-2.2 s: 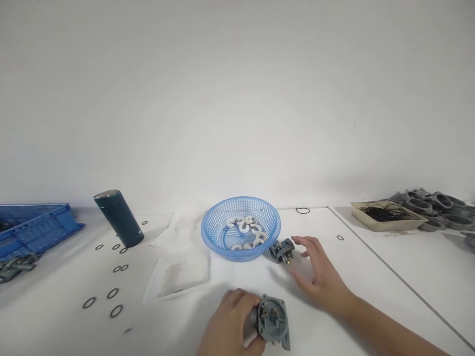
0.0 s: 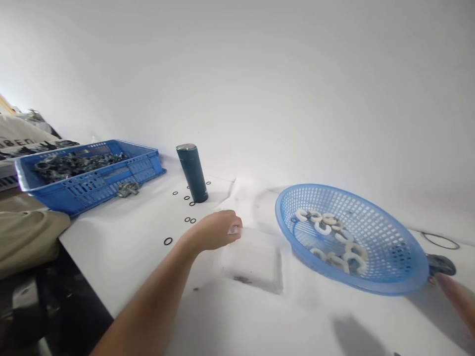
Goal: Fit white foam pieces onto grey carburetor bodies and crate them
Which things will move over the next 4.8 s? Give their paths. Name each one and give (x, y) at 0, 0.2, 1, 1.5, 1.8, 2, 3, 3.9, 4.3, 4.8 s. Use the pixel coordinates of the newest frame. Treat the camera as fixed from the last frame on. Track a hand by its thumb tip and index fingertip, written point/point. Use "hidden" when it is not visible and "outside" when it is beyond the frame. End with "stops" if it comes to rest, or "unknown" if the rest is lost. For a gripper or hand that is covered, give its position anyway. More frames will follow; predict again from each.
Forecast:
translucent plastic tray: (251, 260) (255, 266) (253, 271) (248, 277) (245, 276) (244, 275) (240, 257) (238, 254) (238, 256) (242, 258)
left hand: (239, 235)/(237, 236) (243, 236)/(237, 233) (245, 247)/(233, 233) (237, 245)/(232, 233) (237, 245)/(232, 233) (237, 244)/(232, 233) (235, 240)/(231, 228) (240, 239)/(231, 230) (236, 240)/(230, 230) (245, 239)/(237, 232)

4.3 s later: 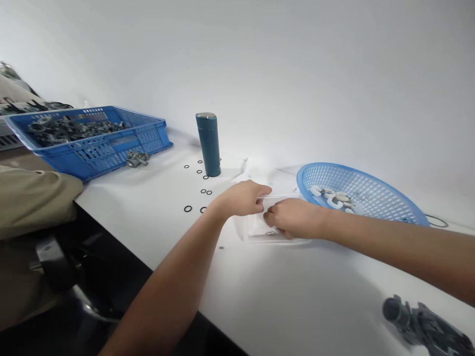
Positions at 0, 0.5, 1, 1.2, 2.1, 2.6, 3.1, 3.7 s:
grey carburetor body: (425, 328) (425, 328) (425, 328) (425, 328) (397, 321) (425, 340) (435, 342) (426, 343)
translucent plastic tray: (267, 220) (267, 223) (284, 224) stops
left hand: (256, 209)/(253, 199) (264, 209)/(255, 203) (268, 189)/(258, 187) (272, 180)/(265, 179) outside/(381, 299) outside/(447, 339) outside/(433, 322) (378, 230)/(373, 221)
right hand: (287, 227)/(284, 230) (356, 238)/(346, 241) unknown

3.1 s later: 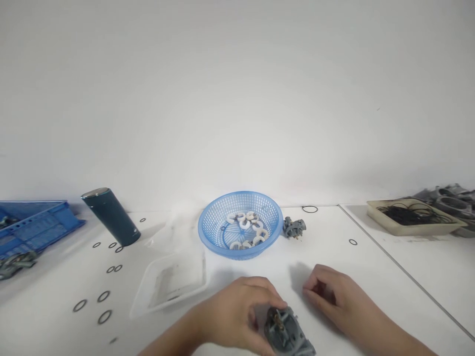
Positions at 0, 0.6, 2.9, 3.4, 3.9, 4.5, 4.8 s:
grey carburetor body: (286, 332) (270, 340) (270, 340) (270, 340) (270, 340) (272, 349) (263, 351)
white horseshoe-shaped foam float: hidden hidden (247, 232) (267, 316) (276, 326) (288, 337) (288, 347)
left hand: outside/(288, 312) (260, 243)/(261, 235) (252, 242)/(250, 233) (263, 320)/(257, 299) outside/(270, 308) outside/(277, 345) outside/(274, 354)

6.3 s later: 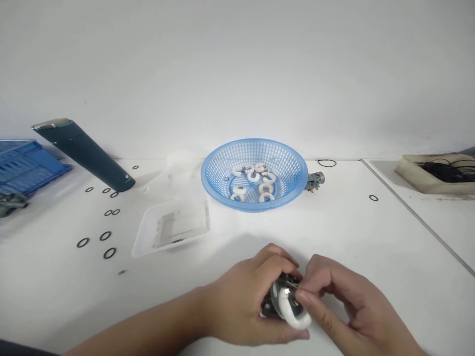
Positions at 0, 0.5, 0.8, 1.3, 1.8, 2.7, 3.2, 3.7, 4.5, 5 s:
grey carburetor body: (282, 298) (283, 293) (282, 285) (282, 284) (282, 286) (288, 283) stops
white horseshoe-shaped foam float: (293, 310) (294, 305) (292, 299) (293, 294) (293, 298) (292, 302) (291, 299) (291, 299) (291, 301) (291, 306)
left hand: (309, 354)/(299, 283) outside/(302, 280) (300, 345)/(296, 278) (306, 325)/(297, 276) (310, 338)/(297, 279) (307, 345)/(299, 284) (303, 337)/(299, 284) (301, 342)/(300, 284) (302, 335)/(292, 290) (301, 346)/(291, 297)
right hand: (300, 285)/(312, 308) (301, 284)/(312, 309) (302, 283)/(308, 298) (299, 279)/(306, 291) (297, 278)/(304, 293) (306, 280)/(314, 291) (303, 281)/(309, 290) (304, 281)/(309, 290) (303, 285)/(308, 293) (303, 290)/(312, 298)

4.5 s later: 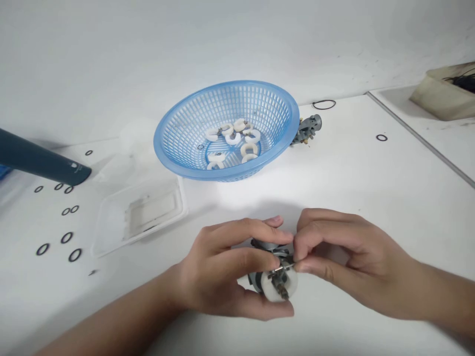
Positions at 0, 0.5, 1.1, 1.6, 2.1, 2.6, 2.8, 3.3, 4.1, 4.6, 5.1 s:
grey carburetor body: (272, 270) (272, 271) (275, 279) (273, 281) stops
white horseshoe-shaped foam float: (279, 284) (279, 288) (282, 297) (282, 298) (283, 301) (282, 301) (282, 300) (281, 300) (281, 296) (282, 301) (285, 302)
thin metal pin: (288, 266) (289, 270) (290, 279) (289, 281) (289, 281) (287, 284) (287, 282) (286, 281) stops
left hand: (295, 318)/(279, 274) (294, 329)/(279, 282) (296, 339)/(282, 287) (297, 351)/(281, 288) (292, 346)/(276, 293) (290, 345)/(278, 295) (291, 346)/(281, 294) (291, 352)/(278, 288) (288, 329)/(284, 285) (292, 341)/(285, 282) outside/(281, 284)
right hand: (294, 263)/(301, 270) (294, 269)/(306, 276) (298, 276)/(309, 285) (298, 287)/(300, 290) (297, 279)/(305, 285) (295, 283)/(303, 290) (292, 281)/(302, 287) (293, 280)/(300, 284) (293, 276)/(300, 281) (296, 279)/(305, 282) (308, 330)/(306, 284)

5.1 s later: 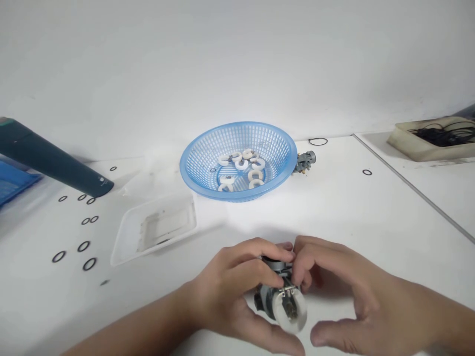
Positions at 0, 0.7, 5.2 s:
grey carburetor body: (279, 292) (279, 264) hidden
white horseshoe-shaped foam float: (289, 310) (283, 263) hidden
left hand: outside/(286, 288) (283, 304)/(275, 244) outside
right hand: (311, 340)/(307, 293) (270, 308)/(266, 231) unknown

